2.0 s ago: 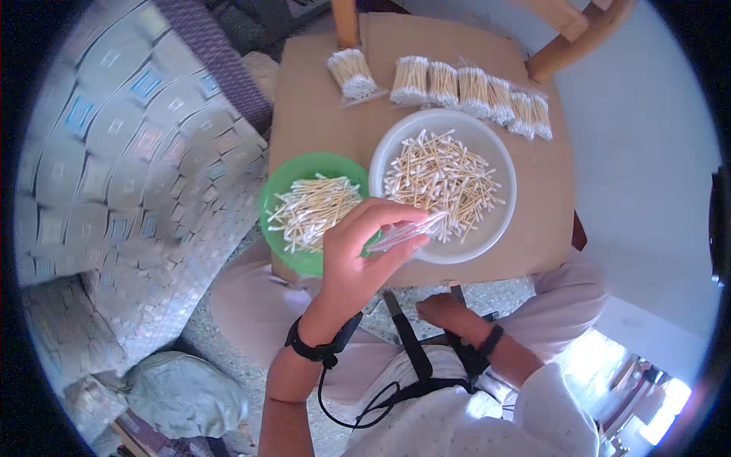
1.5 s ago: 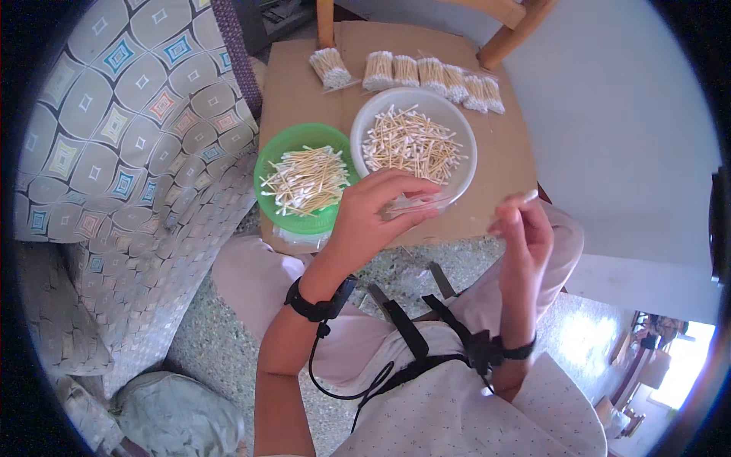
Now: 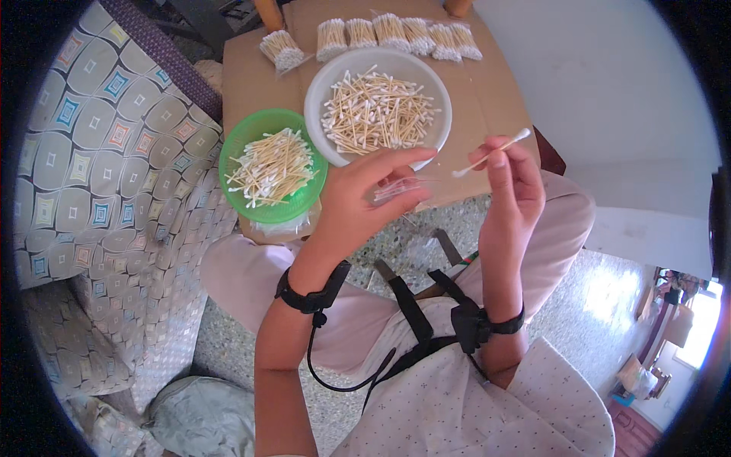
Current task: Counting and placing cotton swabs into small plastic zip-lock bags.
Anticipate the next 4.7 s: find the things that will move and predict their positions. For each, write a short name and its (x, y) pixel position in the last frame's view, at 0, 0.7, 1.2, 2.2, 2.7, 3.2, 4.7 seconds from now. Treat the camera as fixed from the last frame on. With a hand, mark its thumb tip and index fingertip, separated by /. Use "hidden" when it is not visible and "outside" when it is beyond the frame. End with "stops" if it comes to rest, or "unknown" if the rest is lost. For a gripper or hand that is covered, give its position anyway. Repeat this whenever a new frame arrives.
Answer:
small clear zip-lock bag partly filled with swabs: (400, 190) (395, 191) (411, 186) (396, 178) (381, 171) (389, 160) (369, 188)
wooden cotton swab: (491, 153) (535, 150) (466, 165) hidden hidden hidden hidden
left hand: (420, 196)/(420, 178) (420, 193)/(427, 170) (427, 204)/(426, 152) (410, 187)/(411, 150) (355, 142)/(346, 132) (350, 140)/(351, 127) (372, 155)/(379, 143)
right hand: (497, 156)/(489, 139) (539, 152)/(532, 138) (460, 172)/(468, 150) (421, 196)/(422, 171) (393, 218)/(400, 171) (409, 190)/(399, 168) (390, 226)/(390, 173)

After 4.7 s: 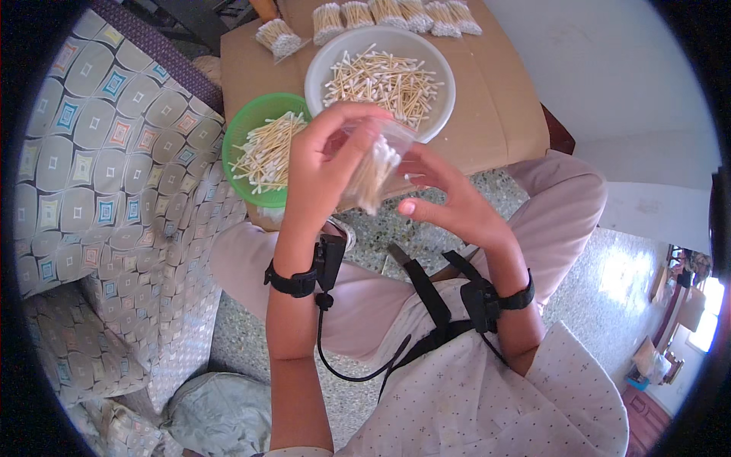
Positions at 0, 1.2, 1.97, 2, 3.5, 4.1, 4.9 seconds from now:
small clear zip-lock bag partly filled with swabs: (375, 163) (438, 137) (444, 139) (445, 140) (448, 135) (453, 151) (450, 84)
left hand: (375, 130)/(382, 118) (412, 157)/(403, 141) (415, 160)/(421, 134) (416, 160)/(421, 134) (418, 145)/(419, 130) (424, 157)/(417, 147) (378, 124)/(376, 113)
right hand: (398, 202)/(395, 149) (419, 157)/(426, 137) (424, 156)/(433, 126) (424, 156)/(433, 128) (449, 143)/(447, 117) (479, 132)/(466, 109) (452, 78)/(436, 40)

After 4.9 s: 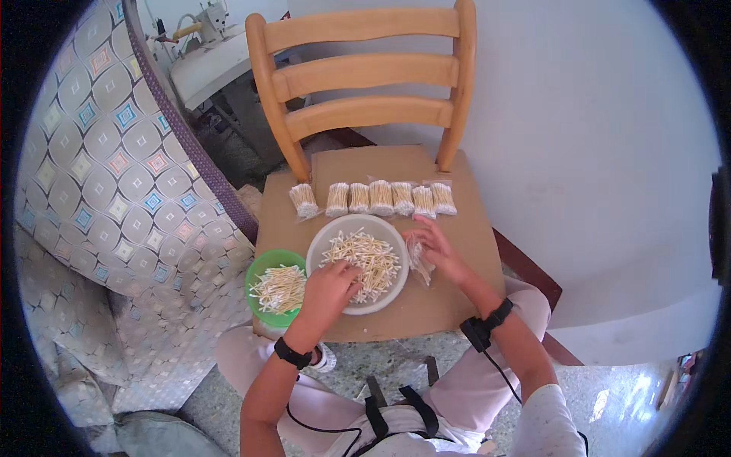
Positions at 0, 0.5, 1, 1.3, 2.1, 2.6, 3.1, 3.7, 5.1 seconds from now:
small clear zip-lock bag partly filled with swabs: (419, 258) (418, 264) hidden hidden (421, 264) (411, 260) (411, 263) (408, 268) (408, 268)
wooden cotton swab: hidden (356, 258) (401, 265) (400, 263) (387, 257) (406, 261) hidden hidden hidden
left hand: (357, 285)/(358, 276) (339, 258)/(338, 255) (384, 281)/(383, 278) (375, 276)/(376, 274) (374, 258)/(377, 253) (395, 262)/(398, 251) (391, 262)/(393, 254) (361, 281)/(364, 271) (377, 266)/(374, 261)
right hand: (422, 253)/(414, 220) (414, 254)/(415, 224) (404, 266)/(401, 258) (397, 269)/(396, 262) (409, 283)/(412, 235) (408, 278)/(407, 236) (406, 282)/(402, 233) (439, 235)/(423, 237) (401, 264)/(400, 257)

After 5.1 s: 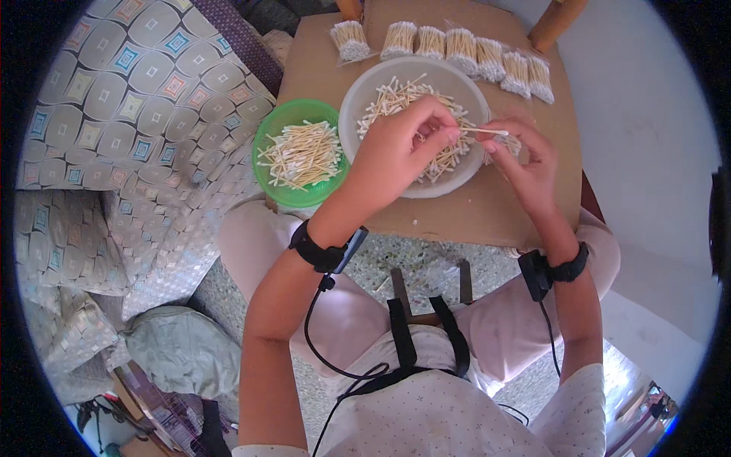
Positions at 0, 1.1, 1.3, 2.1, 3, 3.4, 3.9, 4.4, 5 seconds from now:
large bunch of loose cotton swabs: hidden hidden hidden hidden (426, 130) (425, 131) (427, 130) (428, 107) (420, 77)
left hand: (453, 138)/(448, 129) (449, 137)/(449, 124) (451, 138)/(448, 130) (452, 147)/(452, 137) (414, 148)/(429, 110) (407, 162)/(416, 101) (407, 158)/(418, 99) (398, 131)/(405, 77) (393, 112)/(387, 55)
right hand: (485, 142)/(485, 132) (494, 128)/(489, 119) (497, 128)/(492, 122) (487, 172)/(501, 114) (497, 165)/(533, 98) (521, 125)/(527, 92) (507, 131)/(508, 102) (515, 130)/(513, 104) (511, 131)/(508, 107)

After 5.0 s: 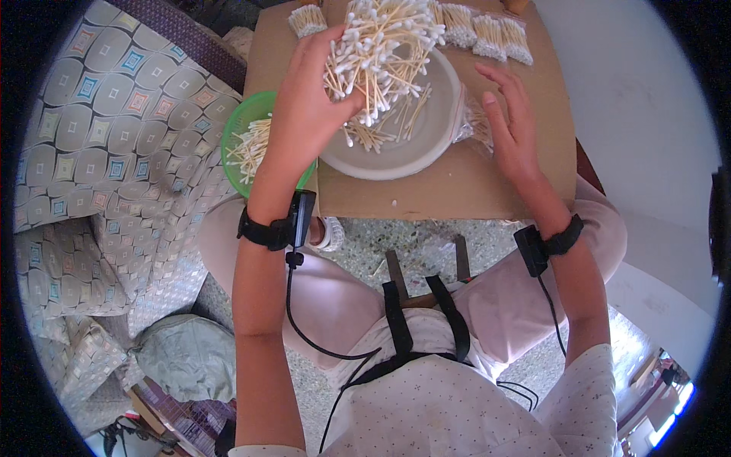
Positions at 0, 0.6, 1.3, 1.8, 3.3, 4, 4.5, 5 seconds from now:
large bunch of loose cotton swabs: (380, 51) (375, 51) (393, 101) (393, 101) hidden hidden hidden hidden
wooden cotton swab: hidden hidden hidden hidden (451, 121) (447, 107) (442, 102) (425, 101)
left hand: (357, 91)/(342, 34) (354, 89)/(335, 32) (366, 132)/(384, 81) (363, 118)/(381, 78) (429, 131)/(430, 118) (422, 121)/(419, 111) (417, 109)/(421, 101) (411, 104)/(412, 94)
right hand: (488, 98)/(483, 72) (484, 100)/(478, 76) (483, 103)/(477, 74) (478, 104)/(469, 78) (458, 125)/(456, 112) (466, 115)/(462, 104) (465, 115)/(461, 107) (472, 140)/(478, 82)

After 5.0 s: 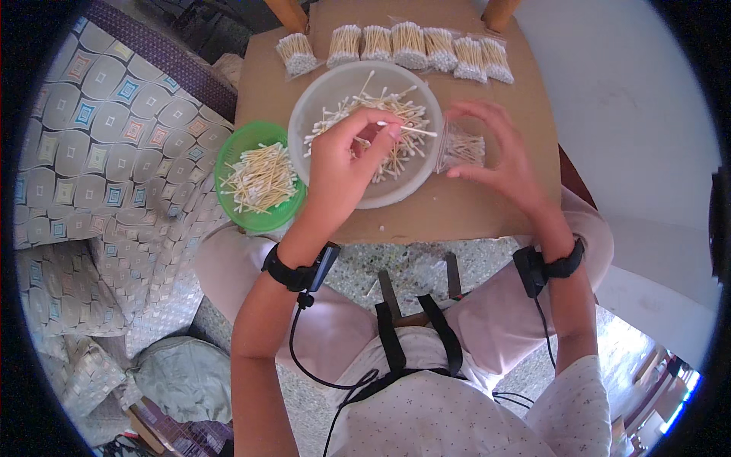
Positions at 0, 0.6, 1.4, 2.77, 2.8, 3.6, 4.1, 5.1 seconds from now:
small clear zip-lock bag partly filled with swabs: (461, 149) (464, 152) (458, 158) (466, 127) (464, 127) (456, 131) stops
wooden cotton swab: (408, 129) (435, 151) (446, 146) hidden hidden hidden hidden hidden
wooden cotton swab: hidden hidden hidden hidden hidden (403, 120) (435, 157) (423, 138)
left hand: (394, 133)/(395, 122) (419, 157)/(423, 146) (425, 159)/(433, 148) (376, 147)/(385, 135) (374, 150)/(381, 138) (374, 118)/(375, 105) (423, 162)/(421, 153) (401, 147)/(403, 136)
right hand: (455, 163)/(460, 106) (444, 172)/(452, 124) (446, 174)/(448, 126) (449, 143)/(460, 81) (444, 147)/(458, 81) (449, 133)/(462, 94) (445, 164)/(444, 153) (445, 146)/(443, 138)

